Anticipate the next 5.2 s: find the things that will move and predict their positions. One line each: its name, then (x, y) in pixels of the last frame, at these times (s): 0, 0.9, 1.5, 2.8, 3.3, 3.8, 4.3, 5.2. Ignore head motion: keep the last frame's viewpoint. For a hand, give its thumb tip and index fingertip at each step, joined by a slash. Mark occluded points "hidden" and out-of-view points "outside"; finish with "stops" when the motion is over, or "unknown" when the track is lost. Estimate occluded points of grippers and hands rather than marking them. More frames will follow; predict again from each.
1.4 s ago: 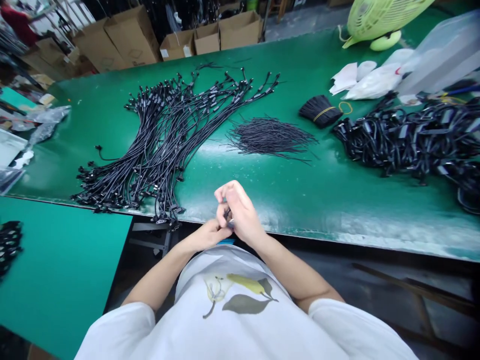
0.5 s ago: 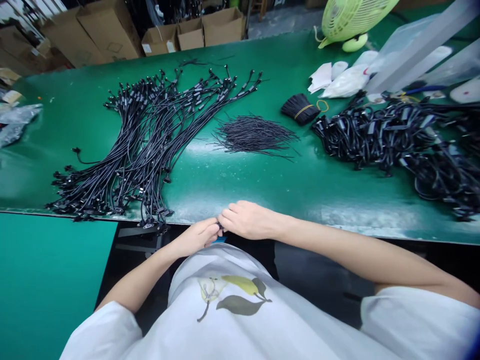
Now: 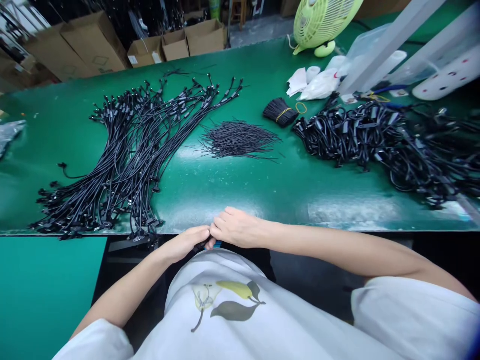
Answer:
black USB cable: (205, 240) (196, 203) (210, 210) (186, 213) (193, 216) (195, 208) (199, 218) (235, 206)
black twist tie: hidden hidden hidden (190, 212) (193, 211) (196, 211) (199, 218) hidden
left hand: (212, 230)/(212, 245) (198, 206)/(201, 211) (207, 216)/(214, 211) (177, 201)/(193, 206) (180, 210)/(197, 220) (194, 217)/(196, 203) (205, 220)/(205, 210) (239, 219)/(234, 226)
right hand: (216, 232)/(220, 233) (245, 147)/(244, 150) (207, 223)/(205, 220) (193, 207)/(198, 217) (198, 217)/(202, 223) (195, 208)/(206, 221) (200, 199)/(201, 197) (242, 196)/(225, 205)

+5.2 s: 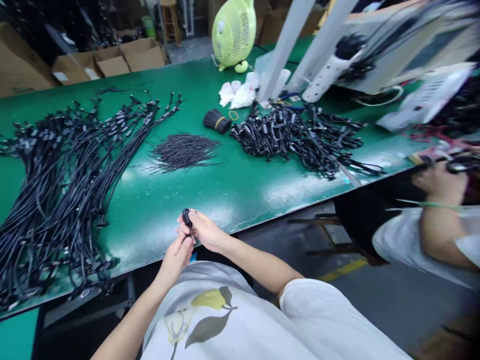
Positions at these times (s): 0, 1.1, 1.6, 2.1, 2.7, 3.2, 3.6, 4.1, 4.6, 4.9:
black USB cable: hidden hidden (48, 233) (98, 236) (116, 243) (92, 233) (122, 253) (124, 246) (139, 255) (147, 258)
left hand: (194, 234)/(194, 241) (80, 219)/(88, 218) outside/(1, 345) (26, 287)/(40, 287) (72, 286)/(96, 286) (49, 279)/(69, 255) (113, 266)/(132, 272) (106, 244)/(128, 260) (130, 260)/(150, 252) (153, 267)/(173, 255)
right hand: (188, 212)/(178, 223) (188, 185)/(182, 182) (100, 145)/(108, 145) (164, 197)/(170, 195) (171, 195)/(174, 192) (179, 217)/(180, 215) (130, 257)/(137, 248) (139, 225)/(147, 229) (134, 237)/(141, 251) (135, 237)/(138, 248)

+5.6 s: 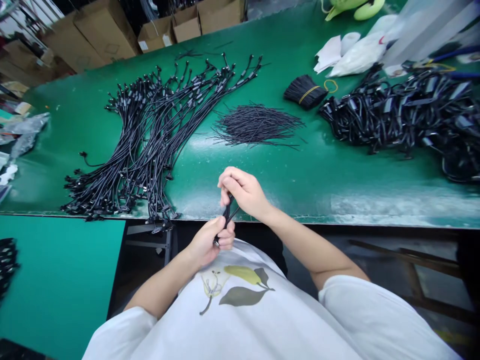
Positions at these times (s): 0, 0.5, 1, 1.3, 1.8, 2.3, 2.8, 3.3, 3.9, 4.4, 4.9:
black USB cable: (227, 214) (223, 221) (222, 210) (221, 218) (226, 220) (229, 216) (201, 196) (212, 199) (219, 192) (223, 217) (218, 233)
black twist tie: hidden hidden hidden hidden hidden hidden hidden hidden (225, 204) (220, 221) (216, 237)
left hand: (225, 213)/(227, 228) (225, 208)/(228, 216) (222, 218)/(219, 208) (221, 218)/(225, 206) (233, 219)/(227, 225) (227, 216)/(222, 225) (205, 198)/(207, 205) (214, 204)/(217, 210) (217, 198)/(223, 189) (222, 228)/(221, 209) (221, 267)/(226, 245)
right hand: (228, 178)/(223, 187) (234, 212)/(232, 209) (236, 203)/(234, 203) (233, 210)/(236, 210) (232, 216)/(236, 217) (229, 222)/(234, 215) (264, 122)/(262, 125) (272, 124)/(271, 128) (228, 203)/(225, 205) (221, 236)/(219, 232) (223, 268)/(227, 268)

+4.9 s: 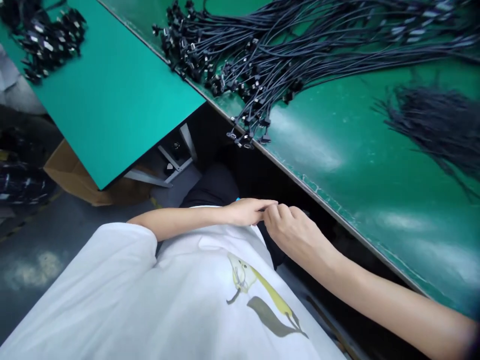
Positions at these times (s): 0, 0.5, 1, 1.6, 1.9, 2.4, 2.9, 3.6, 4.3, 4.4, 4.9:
black USB cable: (302, 187) (275, 195) (279, 214) (278, 230) (284, 227) (310, 218) (362, 181) hidden hidden hidden hidden
black USB cable: hidden hidden hidden hidden hidden hidden hidden hidden (327, 37) (324, 38) outside
black twist tie: (295, 189) (270, 198) (279, 220) hidden hidden hidden hidden hidden hidden hidden hidden
left hand: (262, 216)/(279, 206) (266, 195)/(277, 196) (266, 236)/(277, 248) (297, 245)/(276, 260) (277, 240)/(272, 232) (312, 222)/(307, 213) (380, 191)/(366, 178) (320, 129)/(320, 129) (301, 72)/(304, 69) (300, 73)/(299, 81) outside/(258, 3)
right hand: (280, 218)/(276, 222) (275, 198)/(268, 202) (286, 218)/(280, 222) (281, 232)/(276, 236) (284, 236)/(279, 241) (307, 224)/(292, 227) (371, 211)/(382, 191) outside (346, 25)/(335, 39) (361, 10)/(342, 30) outside

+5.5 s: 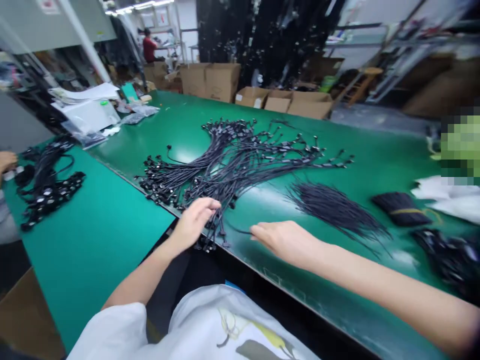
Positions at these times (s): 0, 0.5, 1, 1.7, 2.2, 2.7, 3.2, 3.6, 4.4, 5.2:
black USB cable: (234, 228) (249, 201) (266, 198) (284, 242) (294, 261) (308, 265) (323, 273) (311, 261) (310, 259) (307, 259)
left hand: (210, 212)/(215, 211) (206, 190)/(217, 182) (233, 202)/(240, 199) (277, 238)/(274, 254) (287, 265)/(273, 278) (296, 259)/(299, 283) (311, 271)/(310, 291) (294, 263)/(298, 279) (300, 267)/(301, 260) (296, 264)/(292, 276)
right hand: (258, 226)/(264, 232) (321, 235)/(306, 227) (335, 258)/(324, 257) (295, 229)/(288, 240) (318, 233)/(296, 238) (349, 228)/(315, 228) (372, 236)/(330, 232) (354, 248)/(328, 235) (329, 253)/(315, 245) (329, 252)/(312, 242)

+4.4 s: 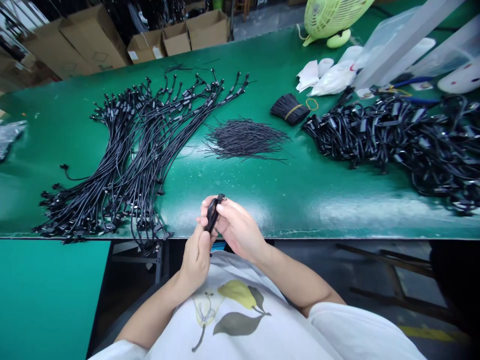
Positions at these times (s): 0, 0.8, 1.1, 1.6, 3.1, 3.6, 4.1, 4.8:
black USB cable: (211, 218) (209, 220) (210, 221) (210, 222) (227, 246) (217, 243) (213, 230) (208, 217)
left hand: (206, 230)/(215, 217) (204, 229)/(213, 236) (203, 227)/(212, 237) (207, 223)/(215, 238) (228, 246)/(230, 259) (227, 237)/(220, 247) (222, 218)/(216, 232) (209, 217)/(213, 221)
right hand: (215, 206)/(206, 205) (214, 206)/(203, 203) (207, 216)/(204, 202) (210, 215)/(202, 198) (231, 254)/(231, 246) (223, 231)/(227, 231) (222, 220)/(223, 220) (287, 127)/(284, 126)

